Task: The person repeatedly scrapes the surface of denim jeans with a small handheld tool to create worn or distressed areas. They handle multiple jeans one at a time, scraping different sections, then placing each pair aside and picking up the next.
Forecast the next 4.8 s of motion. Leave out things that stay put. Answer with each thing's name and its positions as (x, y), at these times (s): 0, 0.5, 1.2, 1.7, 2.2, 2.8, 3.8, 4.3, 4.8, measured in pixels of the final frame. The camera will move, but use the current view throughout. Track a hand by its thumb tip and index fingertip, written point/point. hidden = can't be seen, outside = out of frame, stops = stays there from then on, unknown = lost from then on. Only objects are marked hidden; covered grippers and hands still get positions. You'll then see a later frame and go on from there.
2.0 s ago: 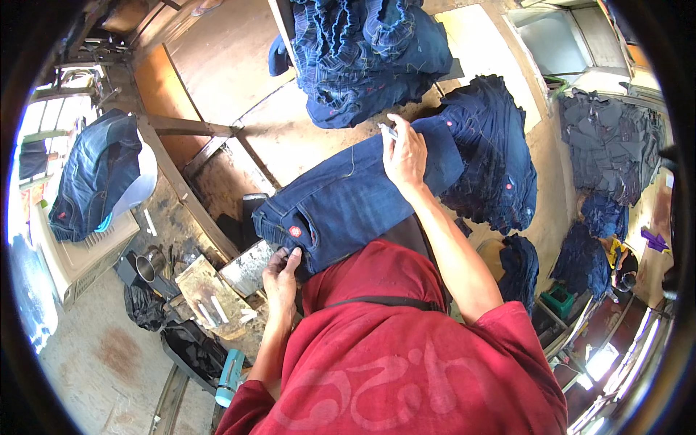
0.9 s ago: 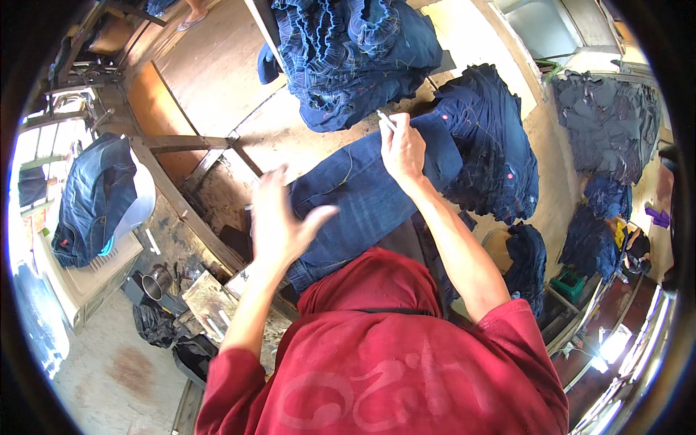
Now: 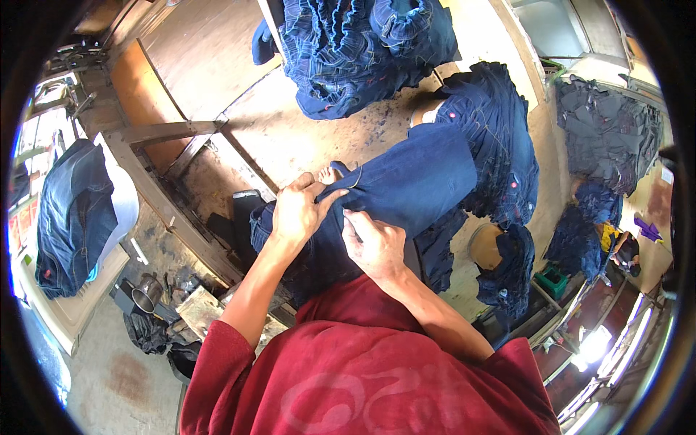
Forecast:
right hand: (348, 221)/(348, 217) (349, 222)/(349, 220) (350, 222)/(351, 219) (353, 223)/(354, 220) (357, 234)/(358, 228) (359, 230)/(361, 229) (363, 229)/(365, 228) (360, 229)/(362, 227) (359, 230)/(358, 225)

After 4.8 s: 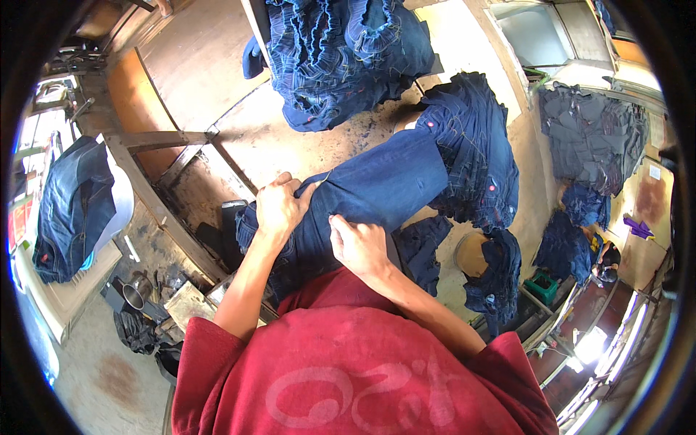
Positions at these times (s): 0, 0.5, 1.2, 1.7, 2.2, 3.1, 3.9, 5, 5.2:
dark blue jeans: (348, 200) (336, 206) (353, 212) (347, 221) (348, 224) (346, 220) (344, 216) (329, 218) (325, 212)
small handheld scraping tool: (332, 221) (398, 201) (377, 219) (387, 239) (386, 239) (361, 290) (348, 289) (343, 285) (385, 186)
left hand: (316, 188)/(300, 184) (287, 268)/(258, 261) (326, 279)/(333, 267) (313, 293)/(321, 272) (319, 303)/(324, 280) (313, 301)/(314, 277) (313, 298)/(311, 273) (304, 300)/(307, 274) (250, 270)/(251, 256)
right hand: (335, 229)/(335, 224) (394, 200)/(393, 195) (359, 217)/(367, 233) (365, 238)/(376, 254) (364, 238)/(377, 253) (367, 300)/(367, 290) (349, 288)/(360, 287) (345, 284)/(346, 272) (380, 194)/(387, 188)

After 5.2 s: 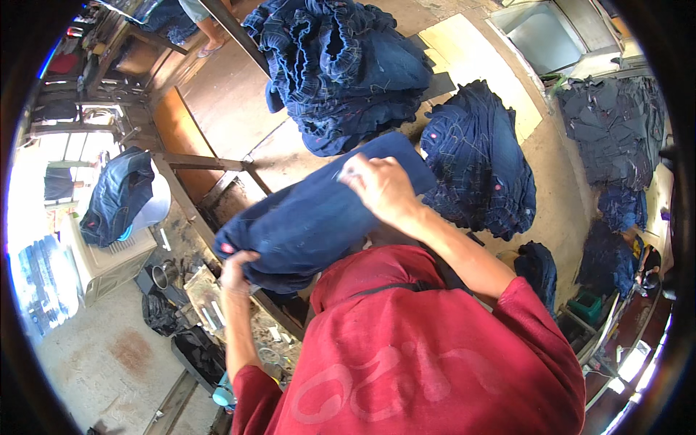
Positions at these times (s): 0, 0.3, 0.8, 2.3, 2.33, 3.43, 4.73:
dark blue jeans: (321, 212) (328, 207) (325, 201) (329, 206) (330, 206) (333, 201) (346, 206)
small handheld scraping tool: (348, 174) (389, 187) (380, 193) (387, 197) (388, 197) (389, 200) (358, 184)
left hand: (253, 257)/(257, 247) (245, 233)/(221, 241) (325, 220)/(319, 219) (357, 214)/(360, 219) (358, 213)/(360, 219) (355, 246)/(347, 203) (341, 200)/(337, 197)
right hand: (342, 181)/(351, 176) (377, 195)/(386, 184) (379, 192)/(381, 190) (374, 202)/(377, 197) (374, 202)/(377, 197) (383, 206)/(387, 206) (355, 187)/(355, 188)

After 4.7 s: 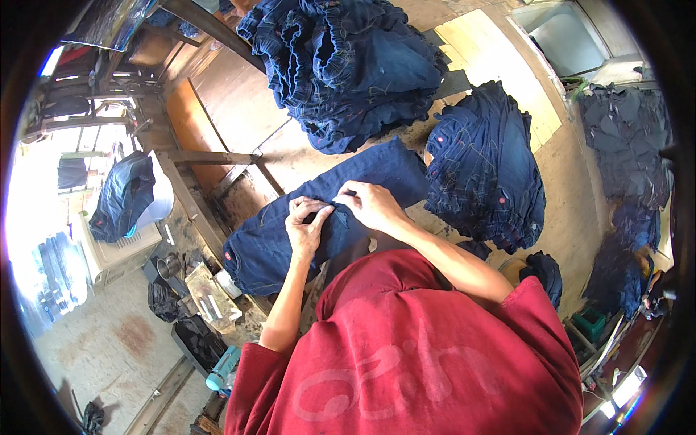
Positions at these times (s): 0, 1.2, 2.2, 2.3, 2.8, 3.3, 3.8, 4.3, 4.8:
dark blue jeans: (332, 217) (352, 197) (334, 207) (332, 212) (321, 221) (310, 213) (306, 211) (309, 208) (312, 210)
small handheld scraping tool: (346, 195) (482, 129) (335, 263) (357, 249) (406, 197) (302, 232) (302, 229) (300, 221) (306, 225)
left hand: (329, 210)/(326, 206) (320, 270)/(307, 265) (311, 260)/(309, 244) (318, 279)/(316, 260) (255, 206)/(236, 187) (316, 171)/(298, 178) (313, 162)/(302, 173) stops
right hand: (342, 198)/(344, 198) (465, 127)/(474, 134) (327, 279)/(331, 267) (342, 262)/(348, 260) (404, 199)/(403, 205) (307, 241)/(301, 231) (305, 238)/(300, 229) (303, 229)/(299, 221) (311, 233)/(307, 228)

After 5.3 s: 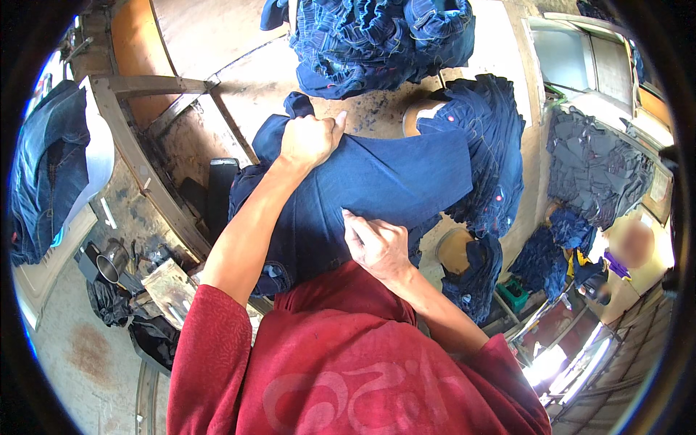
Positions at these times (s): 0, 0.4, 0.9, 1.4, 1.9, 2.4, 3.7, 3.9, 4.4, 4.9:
dark blue jeans: (346, 190) (346, 191) (346, 190) (343, 195) (339, 206) (342, 190) (345, 199) (341, 199) (341, 197) (348, 196)
small handheld scraping tool: (347, 214) (350, 223) (349, 217) (366, 203) (385, 185) (343, 205) (364, 229) (385, 215) (383, 210) (391, 215)
left hand: (346, 119)/(325, 134) (344, 119)/(325, 134) (344, 119)/(324, 133) (341, 122)/(317, 128) (308, 229)/(301, 225) (307, 233)/(303, 231) (341, 230)/(341, 230) (332, 232)/(335, 234) (345, 239)/(348, 246) (353, 241)/(355, 247)
right hand: (351, 223)/(348, 218) (353, 229)/(351, 226) (351, 225)/(353, 226) (362, 215)/(369, 203) (376, 186)/(386, 187) (323, 217)/(329, 211) (356, 239)/(357, 229) (359, 232)/(355, 226) (369, 217)/(380, 220) (375, 221)/(388, 224)

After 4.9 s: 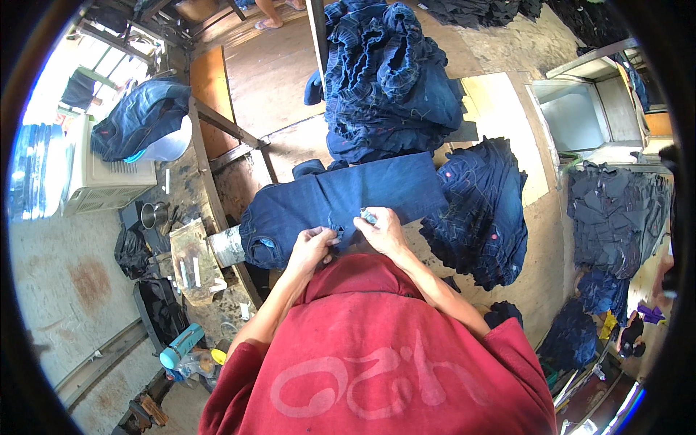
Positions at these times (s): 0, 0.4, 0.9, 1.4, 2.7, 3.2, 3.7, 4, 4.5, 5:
dark blue jeans: (337, 202) (339, 204) (340, 199) (339, 199) (524, 148) (384, 69) stops
small handheld scraping tool: (368, 216) (368, 217) (357, 215) (358, 208) (636, 225) (529, 202) (518, 255) (531, 209) (421, 206) hidden
dark blue jeans: (501, 209) (501, 209) (501, 209) (501, 209) (501, 209) (501, 209) (502, 221) (516, 194) (451, 173) (330, 213)
left hand: (333, 228)/(335, 235) (332, 233)/(337, 229) (327, 245)/(328, 209) (325, 243)/(325, 210) (507, 75)/(503, 70) (341, 29)/(343, 2) (343, 85)/(347, 60) (486, 200)/(475, 216) (404, 152)/(409, 148) (234, 211)/(230, 214)
right hand: (354, 218)/(366, 226) (356, 217)/(367, 224) (360, 215)/(369, 213) (354, 211)/(368, 211) (635, 198)/(630, 203) (525, 215)/(529, 209) (508, 256)/(518, 255) (519, 210)/(533, 211) (411, 223)/(428, 206) (438, 191)/(413, 207)

